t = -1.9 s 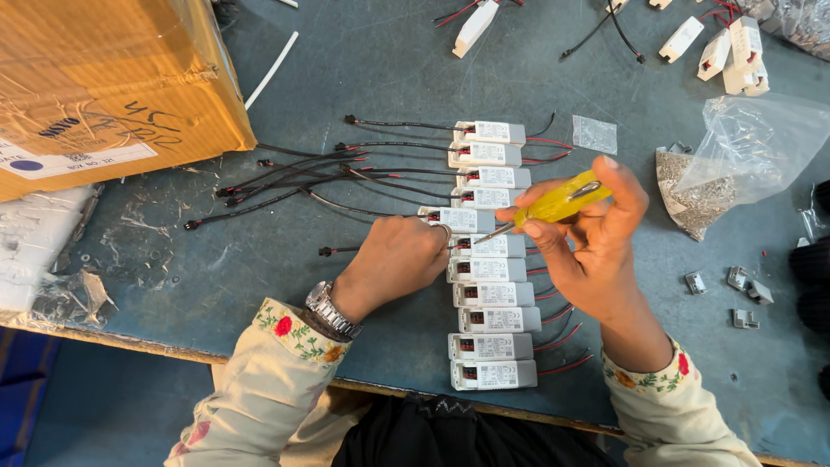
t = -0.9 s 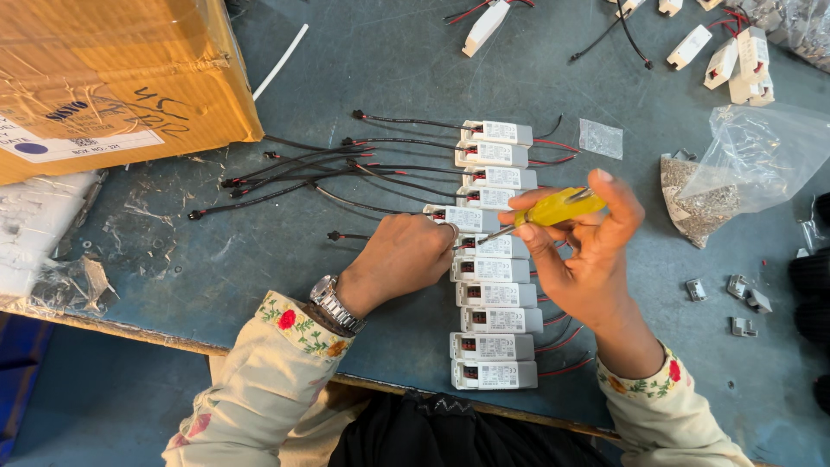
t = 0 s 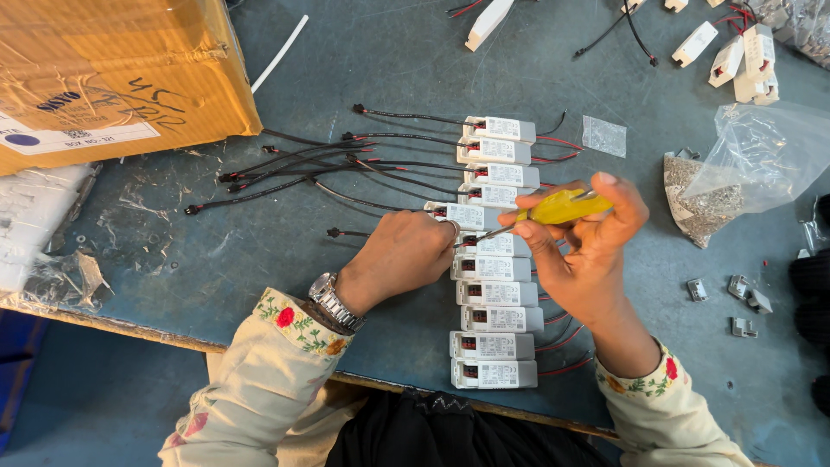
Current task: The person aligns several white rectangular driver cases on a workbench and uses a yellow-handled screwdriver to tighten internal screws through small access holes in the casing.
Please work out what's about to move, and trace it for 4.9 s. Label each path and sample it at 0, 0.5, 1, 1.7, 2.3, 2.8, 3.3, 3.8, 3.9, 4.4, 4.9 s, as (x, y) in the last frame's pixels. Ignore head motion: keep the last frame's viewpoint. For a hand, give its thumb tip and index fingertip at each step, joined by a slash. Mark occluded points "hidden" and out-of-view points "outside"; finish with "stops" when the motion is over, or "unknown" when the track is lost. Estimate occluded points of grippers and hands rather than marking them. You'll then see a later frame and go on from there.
yellow-handled screwdriver: (547, 211) (537, 221) (555, 210) (550, 218) (545, 221) (542, 218) (541, 226) (545, 221) (543, 213) (694, 208) (812, 238)
black connector cable: (367, 235) (373, 237) (377, 243) (372, 254) (382, 260) (398, 297) (402, 311) (394, 312) (400, 312) (439, 315) (439, 315)
left hand: (448, 247)/(437, 246) (453, 244)/(446, 244) (456, 247)/(447, 245) (452, 247)/(442, 248) (455, 249)/(442, 250) (467, 248)/(443, 249) (453, 243)/(437, 247) (449, 249)/(437, 249) (423, 249)/(414, 247) (305, 179)/(305, 169) (333, 136)/(327, 132)
right hand: (522, 226)/(590, 180) (508, 235)/(571, 199) (526, 228)/(614, 168) (519, 235)/(586, 181) (515, 238)/(569, 187) (514, 236)/(561, 179) (512, 241)/(552, 188) (511, 235)/(568, 179) (513, 230)/(567, 172) (651, 213)/(798, 167) (733, 241)/outside

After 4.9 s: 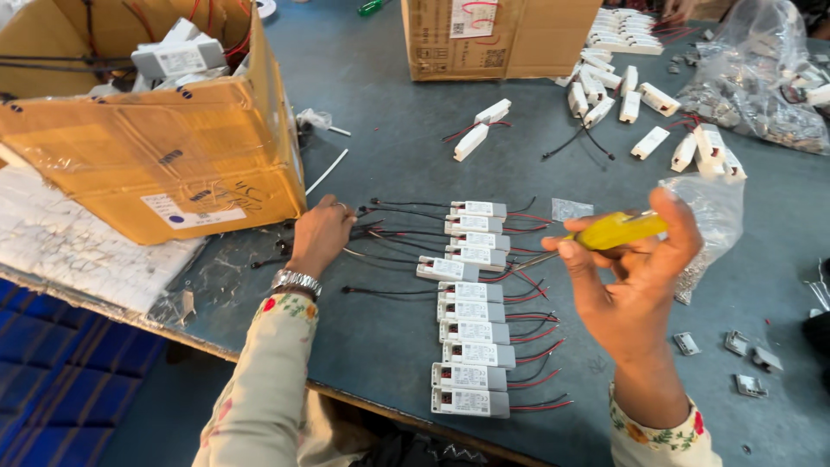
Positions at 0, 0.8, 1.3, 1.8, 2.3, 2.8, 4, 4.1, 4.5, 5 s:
yellow-handled screwdriver: (600, 236) (584, 223) (552, 235) (530, 237) (504, 243) (484, 254) (482, 264) (485, 267) (478, 277) (479, 276)
black connector cable: (288, 258) (367, 281) (427, 298) (363, 317) (362, 315) (361, 306) (364, 302) (363, 301) (368, 300) (370, 309)
left hand: (353, 217)/(351, 216) (419, 259)/(417, 252) (439, 299)/(436, 292) (431, 307)/(431, 302) (430, 310)/(428, 309) (431, 313)/(428, 309) (433, 308)/(424, 310) (433, 309)/(427, 308) stops
right hand: (568, 247)/(654, 203) (556, 231)/(635, 183) (530, 244)/(595, 195) (511, 250)/(561, 199) (489, 258)/(525, 204) (469, 271)/(499, 214) (467, 279)/(493, 231) (468, 282)/(497, 237) (461, 291)/(486, 251) (461, 292)/(489, 251)

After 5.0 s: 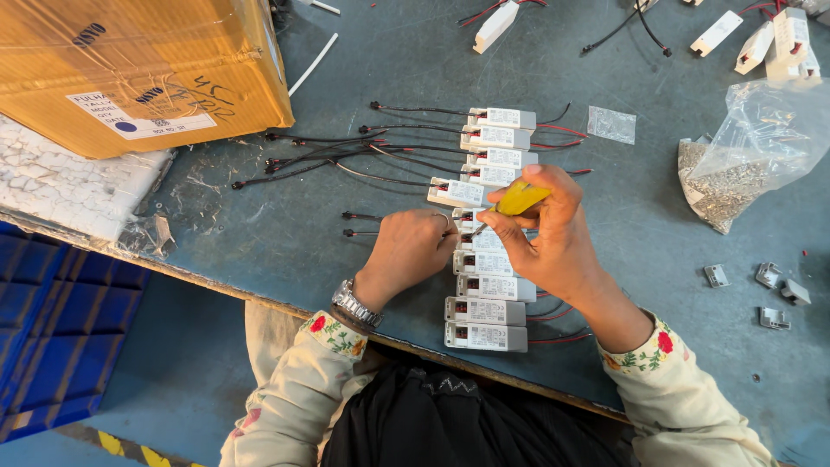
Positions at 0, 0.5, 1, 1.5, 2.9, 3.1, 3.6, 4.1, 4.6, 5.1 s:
yellow-handled screwdriver: (514, 201) (513, 201) (513, 200) (508, 195) (514, 163) (510, 171) (508, 173) (500, 190) (505, 187) (514, 200)
right hand: (487, 219)/(531, 170) (488, 219)/(529, 169) (490, 217)/(531, 167) (491, 211)/(529, 164) (500, 184)/(538, 123) (504, 188)/(535, 131) (501, 190)/(534, 139) (488, 204)/(513, 161) (489, 205)/(521, 165) (494, 218)/(512, 178)

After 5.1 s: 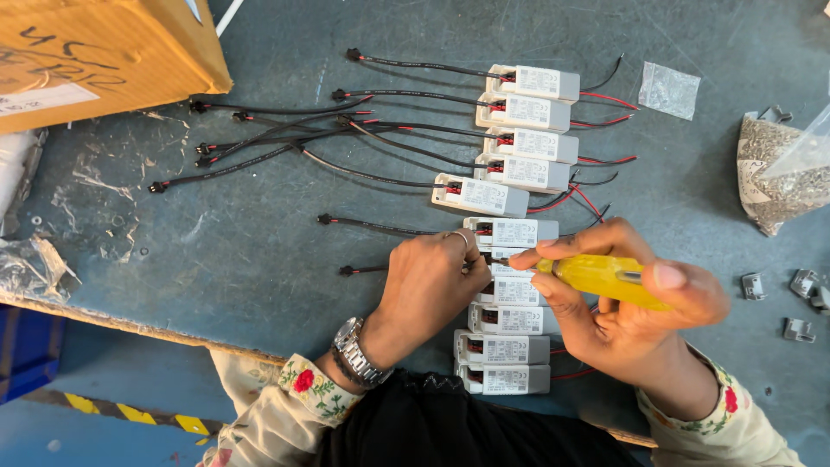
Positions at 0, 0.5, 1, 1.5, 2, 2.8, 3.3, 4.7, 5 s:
yellow-handled screwdriver: (586, 272) (580, 273) (592, 270) (692, 244) (522, 248) (612, 269) (588, 269) (508, 261) (512, 261)
black connector cable: (384, 269) (385, 262) (367, 273) (364, 262) (360, 270) (366, 267) stops
left hand: (479, 259)/(467, 263) (480, 264)/(466, 267) (466, 268)/(459, 266) stops
right hand: (543, 276)/(597, 256) (543, 275)/(609, 256) (554, 272)/(634, 260) (609, 250)/(677, 186) (502, 276)/(513, 234) (585, 266)/(717, 260) (555, 268)/(656, 259) (487, 270)/(504, 209) (488, 264)/(513, 211)

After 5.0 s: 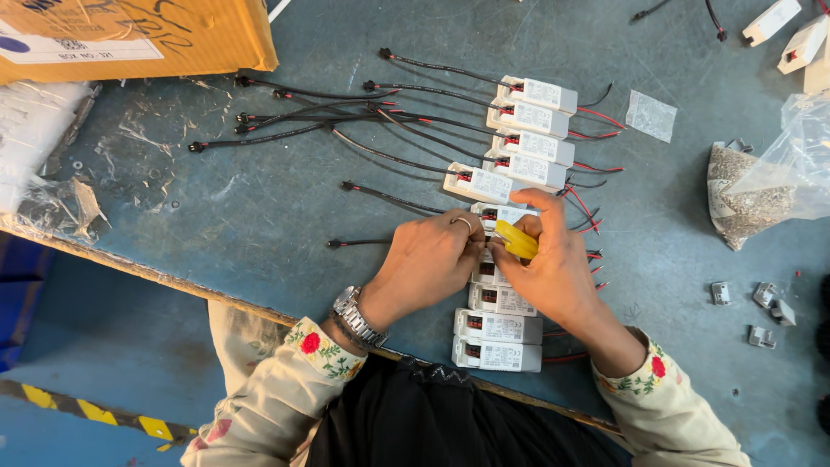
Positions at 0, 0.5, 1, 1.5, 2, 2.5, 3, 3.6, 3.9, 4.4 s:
yellow-handled screwdriver: (517, 241) (518, 237) (511, 239) (516, 236) (519, 236) (521, 235) (525, 241) (627, 262) (603, 259) (607, 243)
black connector cable: (388, 241) (387, 243) (388, 240) (387, 240) (378, 236) (374, 231) (358, 240) (430, 240) stops
left hand: (475, 248)/(471, 241) (474, 246)/(473, 237) (477, 245)/(473, 233) (480, 249)/(475, 237) (472, 245)/(466, 235) (467, 244)/(459, 237) (465, 239)/(455, 231) (459, 239)/(442, 249) stops
right hand: (495, 246)/(521, 195) (498, 248)/(515, 188) (496, 252)/(510, 190) (495, 263)/(502, 185) (491, 266)/(504, 184) (493, 264)/(507, 182) (497, 267)/(516, 184) (594, 268)/(717, 226) (572, 263)/(678, 235) (572, 247)/(703, 220)

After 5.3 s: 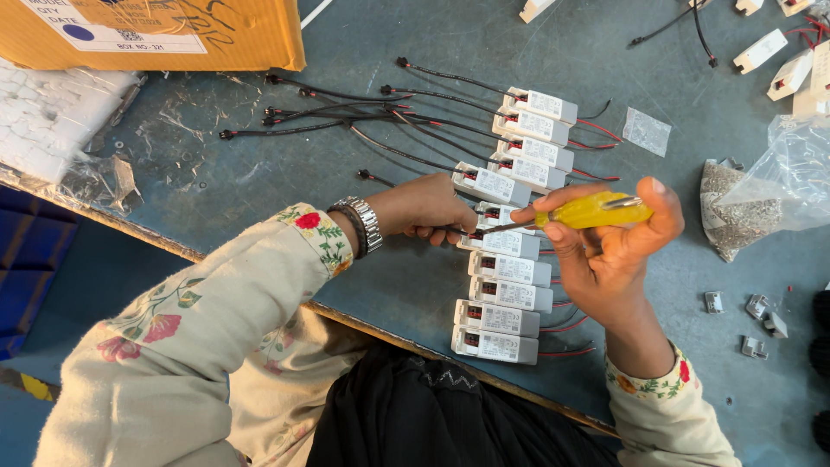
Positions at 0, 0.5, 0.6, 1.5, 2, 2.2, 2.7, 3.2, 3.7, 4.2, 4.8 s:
yellow-handled screwdriver: (576, 214) (565, 242) (566, 243) (574, 241) (572, 242) (573, 242) (573, 242) (572, 245) (568, 244) (602, 220) (613, 234)
black connector cable: (438, 228) (438, 227) (439, 227) (399, 242) (377, 249) (377, 246) (389, 249) (388, 250) (393, 235) stops
white rectangular driver case: (501, 243) (501, 244) (503, 244) (516, 239) (521, 241) (521, 241) (521, 241) (521, 241) (521, 241) (514, 227) (502, 201)
left hand: (473, 228)/(451, 239) (473, 230)/(455, 239) (473, 231)/(454, 239) (468, 235)/(459, 235) (472, 232)/(465, 233) (469, 232)/(461, 232) (472, 237)/(469, 235) (476, 236)/(475, 232) (473, 236)/(470, 240) (469, 237)/(471, 232) (466, 240)/(466, 234)
right hand: (546, 224)/(632, 186) (534, 244)/(597, 237) (535, 244)/(598, 238) (546, 244)/(607, 236) (547, 247)/(606, 235) (546, 246)/(605, 232) (542, 243)/(612, 237) (541, 246)/(610, 241) (538, 246)/(598, 236) (573, 226)/(661, 192) (588, 236)/(615, 203)

